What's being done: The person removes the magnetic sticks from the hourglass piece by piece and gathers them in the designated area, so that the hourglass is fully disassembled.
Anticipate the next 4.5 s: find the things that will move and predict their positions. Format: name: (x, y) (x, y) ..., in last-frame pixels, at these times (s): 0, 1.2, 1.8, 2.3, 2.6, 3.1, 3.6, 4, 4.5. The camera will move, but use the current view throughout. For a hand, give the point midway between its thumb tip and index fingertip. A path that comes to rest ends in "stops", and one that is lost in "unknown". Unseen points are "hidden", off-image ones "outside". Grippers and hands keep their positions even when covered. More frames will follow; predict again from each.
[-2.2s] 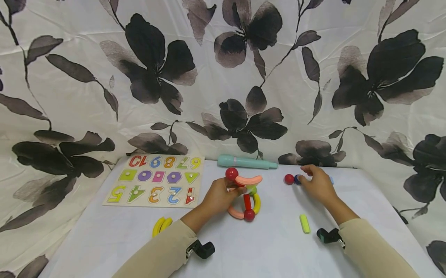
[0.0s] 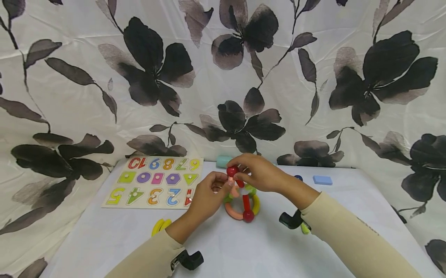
curved pink magnetic stick: (234, 188) (232, 187) (213, 189) (184, 200) (169, 212) (150, 225) (148, 231) stops
left hand: (224, 179) (228, 176) (211, 178) (185, 189) (172, 200) (154, 212) (151, 219) (151, 218) (174, 198)

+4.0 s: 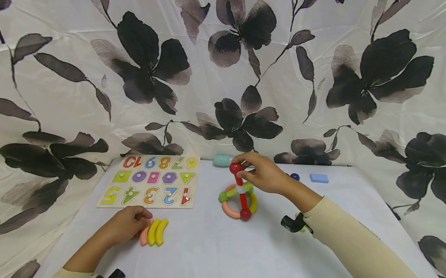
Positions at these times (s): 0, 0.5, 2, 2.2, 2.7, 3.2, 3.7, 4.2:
red magnetic ball: (236, 168) (235, 168) (234, 171) (233, 171) (237, 165) (266, 163) (295, 171) (307, 182)
left hand: (147, 218) (170, 198) (235, 182) (236, 183) stops
right hand: (229, 170) (230, 169) (228, 173) (227, 173) (232, 166) (258, 162) (287, 170) (299, 179)

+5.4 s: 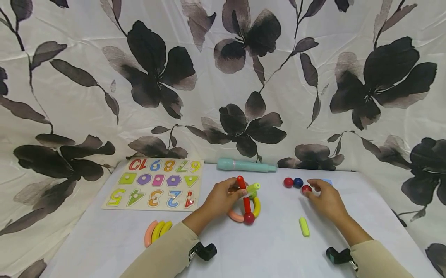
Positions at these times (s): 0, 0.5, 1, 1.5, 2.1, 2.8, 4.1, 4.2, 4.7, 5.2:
lime green magnetic stick: (253, 188) (253, 188) (253, 189) (254, 188) (266, 185) (301, 189) (311, 224) (311, 224) (311, 229) (311, 229)
right hand: (297, 186) (261, 191) (242, 190) (242, 189) (254, 185) (290, 186) (299, 222) (298, 223) (298, 213) (277, 195)

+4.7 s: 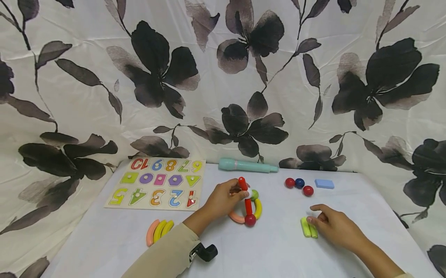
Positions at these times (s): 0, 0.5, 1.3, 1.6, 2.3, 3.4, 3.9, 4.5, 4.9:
red magnetic stick: (242, 184) (243, 184) (243, 184) (243, 184) (249, 179) (296, 193) (312, 202) (321, 222) (319, 224)
right hand: (299, 213) (279, 196) (240, 183) (236, 184) (241, 182) (288, 194) (303, 201) (310, 220) (308, 223)

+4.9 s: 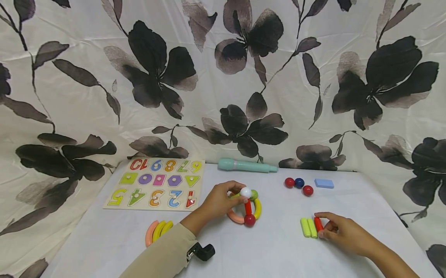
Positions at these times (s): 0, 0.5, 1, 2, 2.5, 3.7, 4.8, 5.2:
white magnetic ball: (246, 192) (246, 192) (246, 192) (245, 193) (245, 192) (243, 195) (290, 183) (314, 184)
left hand: (240, 193) (240, 193) (234, 196) (235, 195) (235, 196) (234, 196) (232, 204) (231, 205)
right hand: (308, 224) (306, 223) (282, 204) (236, 193) (236, 193) (235, 195) (280, 184) (305, 184)

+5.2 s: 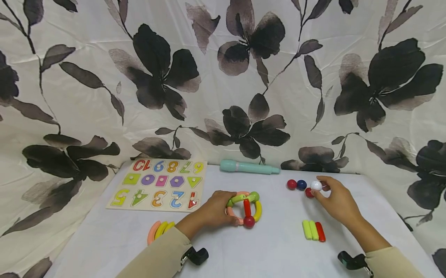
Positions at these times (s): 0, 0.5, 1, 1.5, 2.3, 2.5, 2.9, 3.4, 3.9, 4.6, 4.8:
white magnetic ball: (316, 186) (326, 193) (322, 194) (321, 196) (321, 196) (321, 196) (321, 196) (321, 196) (321, 196) (321, 196) hidden
lime green magnetic stick: (252, 197) (252, 197) (252, 197) (252, 197) (252, 197) (252, 197) (252, 199) (253, 195) (256, 191) (283, 190) (294, 193)
right hand: (307, 185) (317, 192) (313, 194) (313, 189) (256, 199) (248, 200) (244, 200) (246, 197) (248, 195) (275, 189) (286, 192)

